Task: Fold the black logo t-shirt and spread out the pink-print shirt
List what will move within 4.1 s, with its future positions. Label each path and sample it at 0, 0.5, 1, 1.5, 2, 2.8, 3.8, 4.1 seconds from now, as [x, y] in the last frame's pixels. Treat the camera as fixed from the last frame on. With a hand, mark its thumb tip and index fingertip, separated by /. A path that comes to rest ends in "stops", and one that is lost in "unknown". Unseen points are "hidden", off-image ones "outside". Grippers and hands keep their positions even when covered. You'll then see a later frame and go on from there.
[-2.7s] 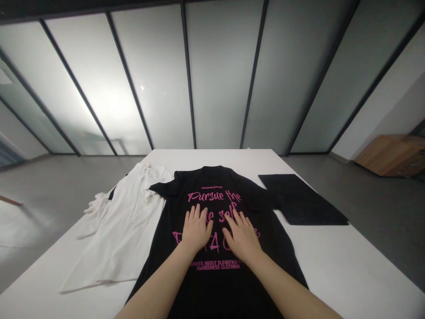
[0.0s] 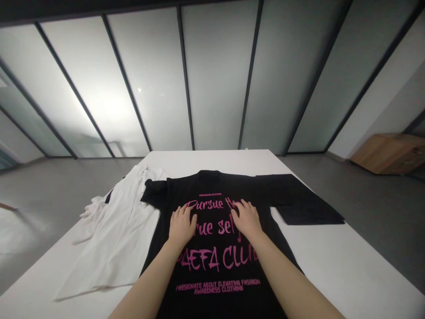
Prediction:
black t-shirt with pink print: [215, 237] [215, 237] [215, 240] [213, 250] [213, 250] [214, 247] stops
left hand: [193, 215]/[192, 208] [169, 211]/[161, 208] [172, 206]/[169, 200] [160, 225]/[161, 230] [176, 196]/[176, 195] unknown
right hand: [233, 210]/[234, 204] [262, 206]/[268, 201] [257, 208]/[257, 200] [261, 217]/[270, 234] [245, 197]/[245, 189] [252, 196]/[253, 198] [223, 210]/[222, 202] [231, 207]/[231, 201]

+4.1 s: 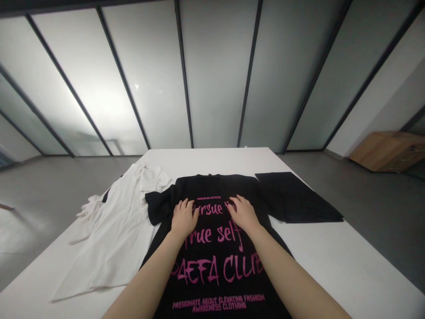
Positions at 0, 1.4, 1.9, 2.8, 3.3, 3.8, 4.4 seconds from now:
black t-shirt with pink print: [214, 243] [215, 255] [215, 247] [216, 248] [212, 240] stops
left hand: [196, 210]/[193, 202] [168, 196]/[167, 198] [148, 184]/[144, 183] [181, 185]/[179, 187] [183, 181]/[180, 177] [186, 188]/[182, 183] [199, 198]/[193, 190]
right hand: [230, 205]/[230, 199] [253, 188]/[255, 183] [261, 176]/[264, 174] [234, 182]/[236, 181] [226, 182]/[227, 175] [229, 184]/[231, 178] [217, 196]/[224, 187]

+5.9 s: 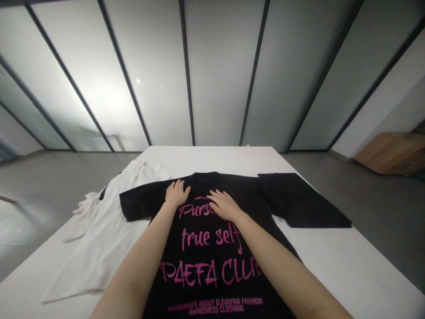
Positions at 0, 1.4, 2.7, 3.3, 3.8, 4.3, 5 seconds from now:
left hand: [189, 188]/[183, 181] [188, 195]/[186, 192] [207, 199]/[202, 191] [207, 199]/[202, 191] [199, 200]/[198, 196] [151, 186]/[139, 182] [168, 177]/[167, 176]
right hand: [209, 203]/[206, 196] [201, 211]/[199, 203] [218, 197]/[223, 189] [219, 195]/[221, 189] [221, 200]/[220, 194] stops

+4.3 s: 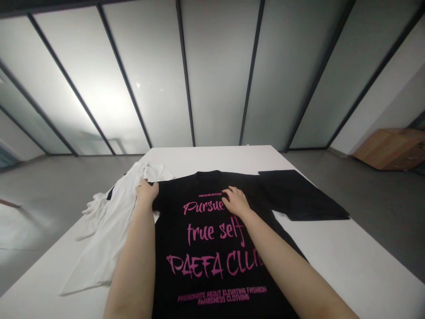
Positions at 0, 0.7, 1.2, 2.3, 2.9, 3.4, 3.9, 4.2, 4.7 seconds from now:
left hand: [156, 185]/[143, 182] [172, 176]/[171, 176] [183, 204]/[182, 199] [171, 191]/[171, 186] [182, 189]/[180, 185] [188, 193]/[186, 189] [188, 193]/[187, 189] [188, 193]/[187, 190] [192, 193]/[189, 187]
right hand: [224, 198]/[222, 192] [224, 198]/[223, 192] [224, 198]/[223, 192] [271, 186]/[280, 186] [274, 186]/[283, 187] [268, 190]/[273, 190] [282, 177]/[287, 172] [261, 171]/[263, 162] [237, 188]/[238, 181]

